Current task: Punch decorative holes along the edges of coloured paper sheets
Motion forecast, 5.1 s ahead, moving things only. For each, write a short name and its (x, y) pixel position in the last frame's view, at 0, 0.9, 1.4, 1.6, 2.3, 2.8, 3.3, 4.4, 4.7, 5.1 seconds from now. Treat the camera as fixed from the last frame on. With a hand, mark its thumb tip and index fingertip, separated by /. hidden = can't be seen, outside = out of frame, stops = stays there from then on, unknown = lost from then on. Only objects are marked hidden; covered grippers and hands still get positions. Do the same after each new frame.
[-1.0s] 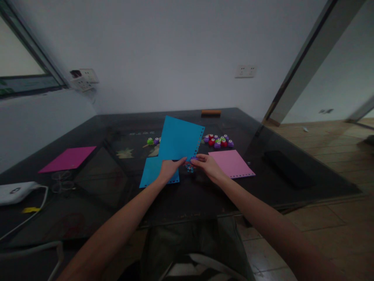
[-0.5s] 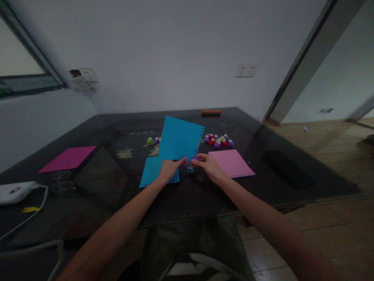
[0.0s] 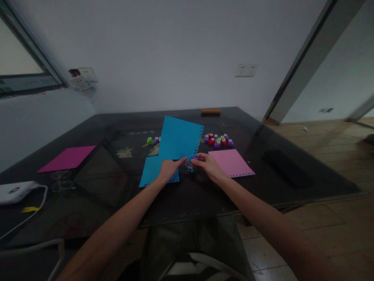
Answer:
blue paper sheet: (180, 139) (179, 140) (178, 141) (178, 141) (172, 138) (173, 138) (173, 138) (176, 137) (179, 136) (176, 136)
purple craft punch: (193, 159) (194, 159) (194, 159) (194, 159) (195, 157) (197, 156) (196, 157) (197, 155) (199, 152) (200, 152)
left hand: (185, 157)/(183, 162) (183, 165)/(184, 162) (184, 163)/(185, 159) (183, 165)/(185, 160) (181, 161)/(182, 158) (182, 156)/(183, 162) (181, 157)/(182, 161) (184, 155)/(186, 158) (183, 155)/(184, 156) (182, 154)/(183, 154)
right hand: (191, 161)/(192, 159) (191, 162)/(192, 158) (190, 163)/(191, 157) (190, 163)/(191, 156) (196, 154)/(193, 156) (199, 150)/(195, 156) (195, 154)/(196, 159) (198, 151)/(196, 155) (197, 154)/(195, 150) (198, 157)/(198, 148)

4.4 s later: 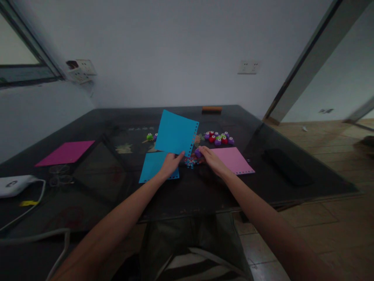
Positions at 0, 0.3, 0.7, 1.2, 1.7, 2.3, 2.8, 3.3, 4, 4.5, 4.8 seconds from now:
blue paper sheet: (176, 133) (180, 132) (177, 131) (177, 132) (180, 133) (188, 133) (204, 142) (205, 140) (211, 140) (235, 140) (241, 148)
purple craft punch: (198, 152) (199, 149) (201, 149) (218, 133) (208, 135) hidden hidden hidden hidden hidden (207, 143)
left hand: (185, 152)/(186, 155) (183, 151)/(184, 153) (182, 150)/(183, 151) (183, 151)/(184, 155) (184, 152)/(185, 158) (185, 151)/(184, 156) (190, 156)/(186, 162) (192, 158)/(188, 161) (193, 145)/(189, 150) (211, 143)/(204, 129) (215, 156)/(219, 145)
right hand: (199, 148)/(196, 152) (197, 151)/(196, 147) (199, 154)/(199, 145) (214, 135)/(213, 130) (213, 136)/(213, 132) (211, 134)/(208, 134) (217, 148)/(215, 147) (218, 147)/(217, 145) (224, 143)/(223, 140) (246, 139)/(245, 138) (249, 147)/(251, 145)

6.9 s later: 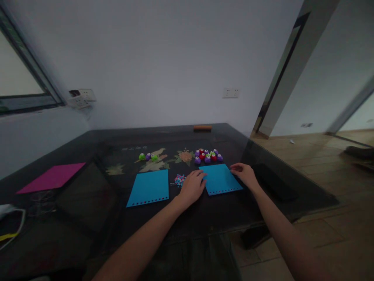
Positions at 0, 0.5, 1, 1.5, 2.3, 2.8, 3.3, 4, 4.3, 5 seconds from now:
blue paper sheet: (150, 187) (150, 187) (150, 187) (150, 187) (149, 187) (148, 185) (146, 174) (167, 163) (176, 170) (183, 166)
left hand: (206, 180)/(208, 175) (155, 163)/(159, 161) (143, 172)/(146, 170) (147, 184)/(147, 172) (147, 184)/(147, 172) (141, 173)/(140, 173) unknown
right hand: (232, 171)/(231, 168) (231, 167)/(230, 166) (177, 161)/(175, 160) (161, 180)/(166, 170) (162, 180)/(163, 169) (162, 179)/(165, 169) (157, 176)/(159, 176) (177, 164)/(178, 164) (185, 177)/(184, 170) (189, 174)/(190, 166)

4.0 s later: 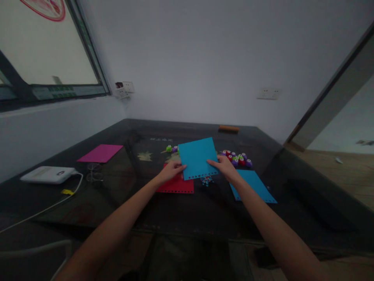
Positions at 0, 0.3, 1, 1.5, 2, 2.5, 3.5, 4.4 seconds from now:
blue paper sheet: (199, 158) (208, 167) (214, 164) (216, 163) (218, 160) (219, 161) (234, 151) (232, 151)
purple craft punch: (175, 149) (175, 149) (175, 149) (175, 149) (175, 149) (175, 150) (204, 170) (205, 166)
left hand: (188, 167)/(186, 172) (192, 169)/(190, 175) (178, 157)/(179, 162) (169, 150)/(170, 150) (173, 149)/(174, 145) (175, 153)/(174, 150) (209, 171)/(209, 164) (206, 168)/(206, 164)
right hand: (207, 161)/(206, 161) (214, 175)/(211, 168) (218, 174)/(217, 166) (219, 172)/(219, 165) (220, 171)/(220, 165) (221, 171)/(221, 164) (233, 163)/(235, 153) (232, 162)/(234, 156)

